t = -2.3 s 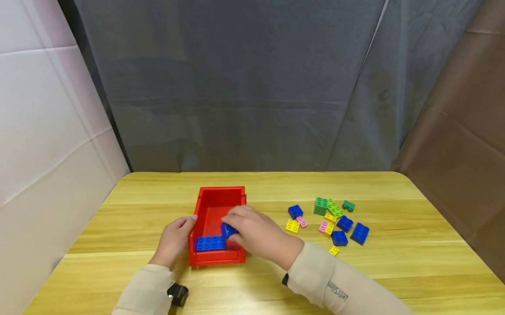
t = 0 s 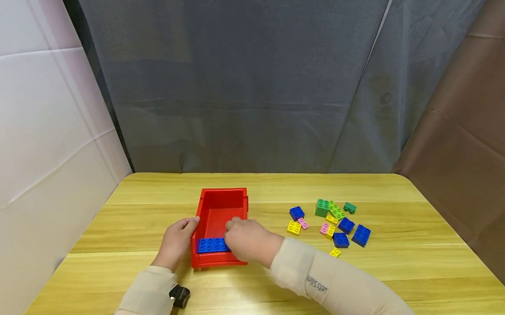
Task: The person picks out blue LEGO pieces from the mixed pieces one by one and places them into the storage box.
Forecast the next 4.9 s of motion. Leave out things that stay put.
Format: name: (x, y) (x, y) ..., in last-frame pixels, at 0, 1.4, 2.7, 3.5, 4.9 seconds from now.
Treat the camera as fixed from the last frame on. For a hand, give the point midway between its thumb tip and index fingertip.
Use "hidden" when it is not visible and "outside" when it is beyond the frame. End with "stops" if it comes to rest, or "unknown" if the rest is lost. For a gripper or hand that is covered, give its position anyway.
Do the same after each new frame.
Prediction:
right hand: (222, 246) (221, 247) (251, 200) (269, 199) (282, 212)

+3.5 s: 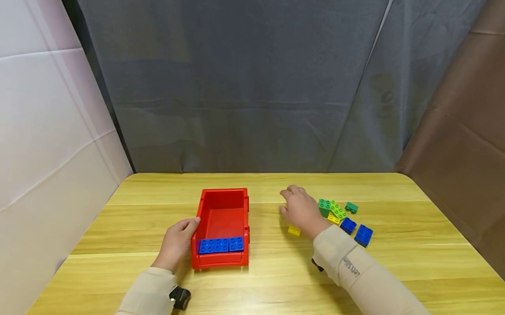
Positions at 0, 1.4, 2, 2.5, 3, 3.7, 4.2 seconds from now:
blue square LEGO brick: hidden (293, 212) (292, 213) (290, 210) (281, 206) (262, 205) (245, 210)
right hand: (270, 200) (284, 212) (283, 214) (279, 211) (268, 206) (249, 204) (233, 208)

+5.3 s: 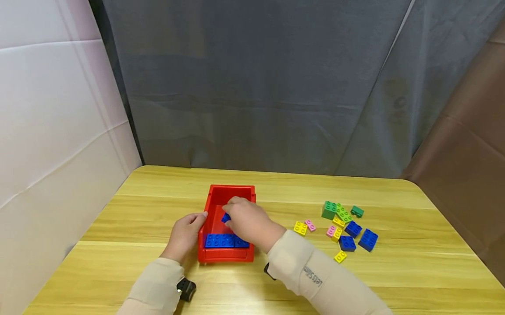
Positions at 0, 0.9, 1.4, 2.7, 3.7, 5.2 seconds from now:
blue square LEGO brick: (226, 218) (218, 225) (216, 225) (216, 227) (213, 231) (218, 230)
right hand: (214, 216) (206, 223) (204, 224) (204, 229) (202, 230) (213, 215)

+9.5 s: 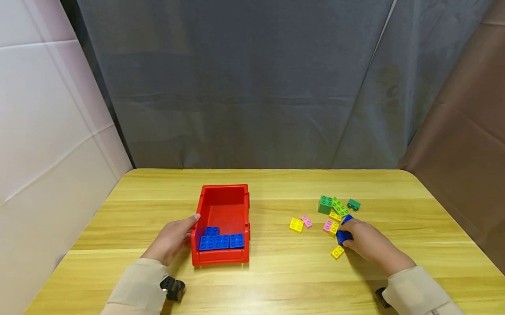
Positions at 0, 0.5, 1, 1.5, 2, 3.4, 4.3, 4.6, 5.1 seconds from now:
blue square LEGO brick: (344, 237) (346, 237) (343, 231) (326, 226) (299, 222) (224, 216) (222, 220) (221, 223) (221, 227)
right hand: (329, 236) (331, 236) (327, 231) (312, 226) (286, 222) (211, 215) (210, 219) (210, 223) (211, 229)

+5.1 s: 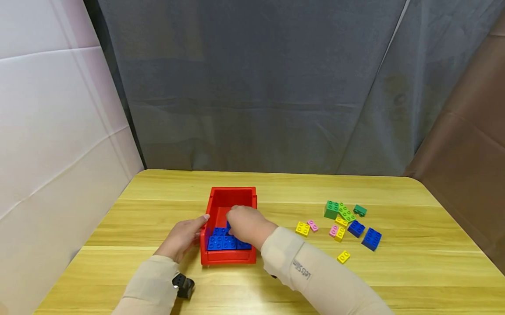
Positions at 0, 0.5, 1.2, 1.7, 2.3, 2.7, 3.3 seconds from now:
right hand: (219, 229) (218, 231) (215, 233) (215, 232) (213, 218) (221, 209) (248, 207)

